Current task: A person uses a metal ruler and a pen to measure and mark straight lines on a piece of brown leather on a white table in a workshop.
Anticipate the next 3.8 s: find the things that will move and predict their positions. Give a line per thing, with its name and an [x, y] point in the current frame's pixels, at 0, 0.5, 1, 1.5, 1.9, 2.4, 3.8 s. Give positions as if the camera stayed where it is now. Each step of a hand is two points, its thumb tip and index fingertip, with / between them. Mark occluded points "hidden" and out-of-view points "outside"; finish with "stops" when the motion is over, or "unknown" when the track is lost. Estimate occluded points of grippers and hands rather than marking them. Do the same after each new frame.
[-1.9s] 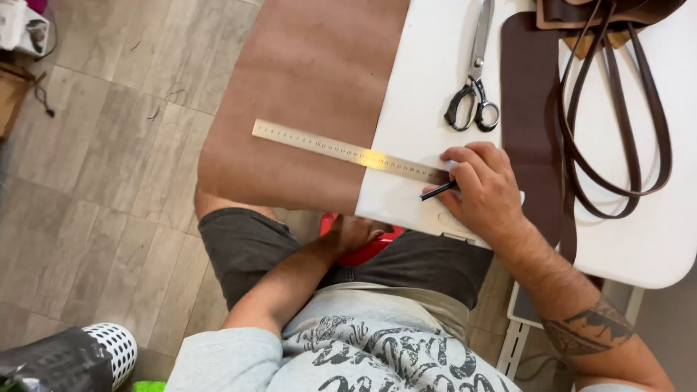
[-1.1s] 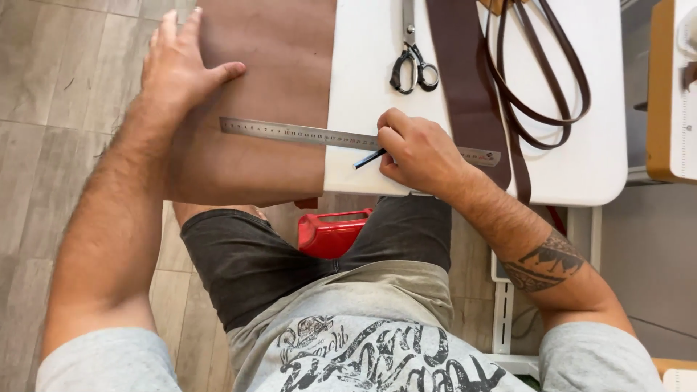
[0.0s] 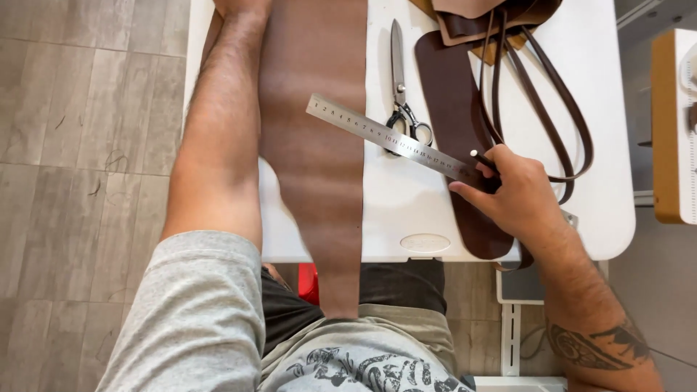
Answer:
brown leather piece: hidden [287, 126] [274, 155] [270, 161] [273, 160] [270, 161] [268, 158]
metal ruler: [436, 160] [418, 177] [361, 180] [354, 179] [350, 179] [343, 177] [344, 177]
black pen: [485, 161] [453, 167] [379, 175] [385, 200] [381, 208] stops
right hand: [457, 189]/[490, 178] [434, 198]/[466, 186] [377, 192]/[386, 173] [370, 185]/[398, 185] [366, 185]/[390, 186] [361, 184]/[387, 187] [366, 182]/[392, 192]

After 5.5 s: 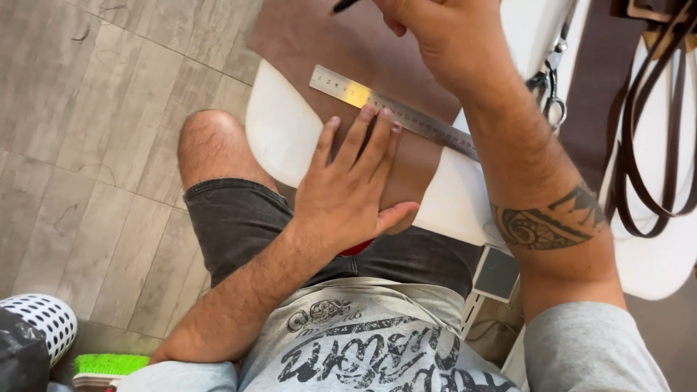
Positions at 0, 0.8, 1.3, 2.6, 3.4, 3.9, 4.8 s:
brown leather piece: [365, 76] [380, 83] [376, 87] [375, 87] [371, 77] [358, 93] [351, 107]
metal ruler: [441, 133] [442, 135] [438, 138] [436, 137] [438, 133] [449, 168] [456, 126]
black pen: hidden [325, 43] [323, 46] [320, 53] [624, 80] [517, 196] [524, 160]
left hand: [416, 204]/[396, 123] [419, 203]/[387, 130] [419, 203]/[387, 129] [419, 204]/[387, 132] [414, 207]/[393, 122] [394, 236]/[378, 166] [414, 265]/[389, 181]

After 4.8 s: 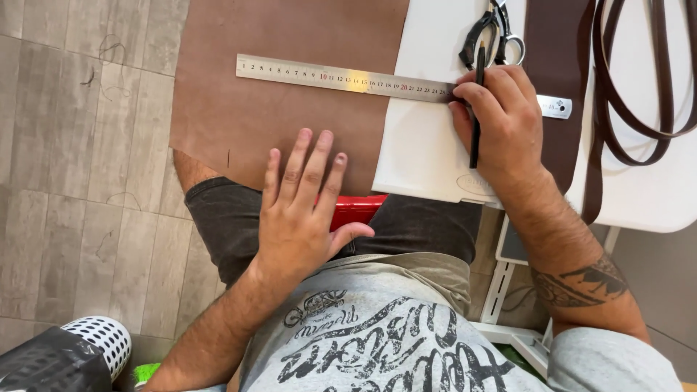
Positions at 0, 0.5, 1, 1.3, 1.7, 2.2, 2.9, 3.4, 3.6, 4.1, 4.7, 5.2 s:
metal ruler: [403, 87] [406, 93] [407, 95] [408, 95] [406, 94] [406, 95] [405, 95] [406, 96] [406, 96] [405, 96] [405, 99] [389, 102]
black pen: [477, 107] [480, 112] [482, 112] [482, 111] [480, 113] [480, 114] [479, 114] [480, 115] [480, 114] [480, 115] [487, 103] [240, 24]
left hand: [383, 231]/[343, 154] [385, 228]/[349, 163] [390, 223]/[346, 142] [404, 172]/[348, 89] [404, 172]/[346, 84] [404, 170]/[346, 86] [403, 171]/[347, 85] [403, 170]/[347, 87] [402, 170]/[347, 87] [402, 169]/[346, 86] [400, 169]/[349, 89] [397, 168]/[345, 94]
right hand: [455, 90]/[462, 91] [463, 99]/[465, 100] [463, 102]/[466, 102] [463, 102]/[466, 101] [461, 103]/[464, 102] [460, 107]/[462, 100] [462, 105]/[462, 102] [462, 105]/[463, 100] [463, 106]/[463, 103] [462, 106]/[463, 105] [480, 80]/[458, 77] [228, 5]/[251, 31]

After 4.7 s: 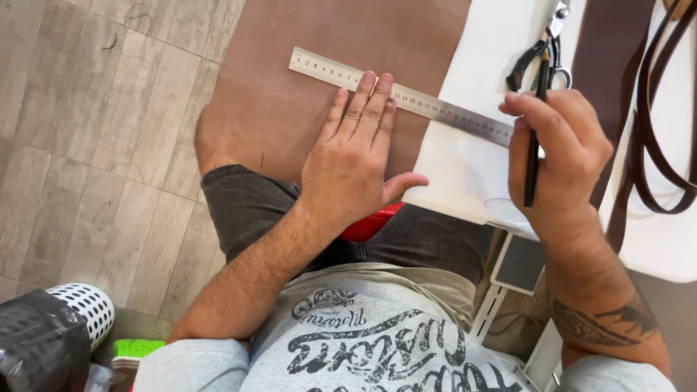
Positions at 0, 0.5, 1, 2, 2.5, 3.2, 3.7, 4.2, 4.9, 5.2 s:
brown leather piece: [332, 87] [331, 78] [332, 85] [330, 89] [334, 78] [334, 71] [330, 68] [345, 60] stops
metal ruler: [449, 113] [432, 114] [429, 111] [428, 112] [436, 112] [446, 98] [475, 0] [481, 9] [485, 11] [484, 14]
black pen: [536, 131] [296, 15] [294, 27] [292, 32] [567, 81] [529, 129] [559, 43] [574, 36] [573, 43] [572, 48]
left hand: [432, 182]/[393, 95] [429, 181]/[388, 100] [429, 181]/[388, 102] [429, 178]/[387, 103] [425, 181]/[388, 95] [384, 198]/[381, 145] [397, 194]/[379, 143] [396, 226]/[371, 165] [445, 78]/outside [445, 73]/outside
right hand: [532, 107]/[511, 100] outside/[306, 23] outside/[309, 24] [282, 17]/[305, 44] [535, 48]/[519, 62] [505, 124]/[513, 121] [539, 32]/[549, 27] [549, 30]/[562, 18] [543, 42]/[557, 31] [539, 38]/[558, 33]

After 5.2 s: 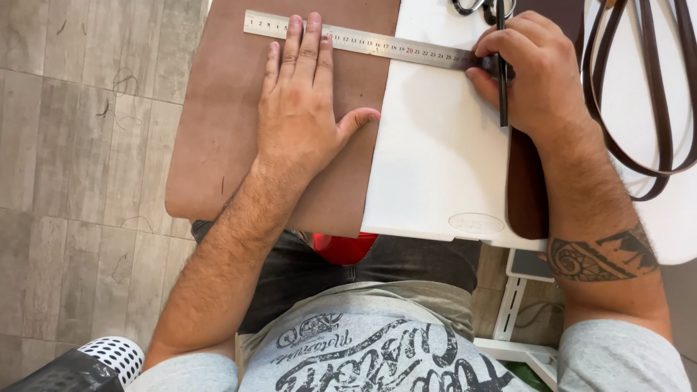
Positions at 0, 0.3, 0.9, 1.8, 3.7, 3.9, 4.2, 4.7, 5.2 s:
metal ruler: [408, 50] [408, 49] [408, 50] [405, 50] [395, 60] [395, 61] [392, 57] [401, 54] [411, 53]
black pen: [502, 65] [501, 64] [501, 65] [500, 60] hidden [247, 11] [340, 16] [538, 26] [482, 80]

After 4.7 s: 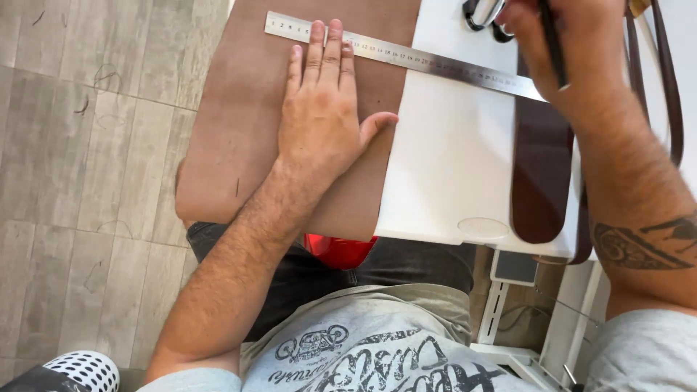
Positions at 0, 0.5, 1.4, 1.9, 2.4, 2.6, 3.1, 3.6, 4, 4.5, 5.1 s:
brown leather piece: [300, 114] [305, 106] [306, 112] [307, 107] [312, 108] [311, 105] [309, 105] [306, 109] [305, 111] stops
metal ruler: [419, 61] [429, 61] [430, 55] [434, 29] [442, 19] [444, 26] [440, 28] [437, 29] stops
black pen: [551, 41] [494, 90] [494, 83] [493, 61] [497, 47] [500, 50] [497, 57] stops
left hand: [398, 115]/[345, 38] [397, 112]/[350, 35] [401, 115]/[350, 38] [402, 127]/[375, 44] [394, 171]/[368, 91] [393, 178]/[366, 99] [399, 83]/[345, 8] [398, 80]/[343, 5] stops
right hand: [506, 26]/[508, 29] [465, 75]/[476, 64] [475, 65]/[477, 57] [480, 39]/[481, 35] [487, 28]/[487, 21] [489, 36]/[489, 27] [483, 43]/[484, 33] [480, 41]/[483, 33] stops

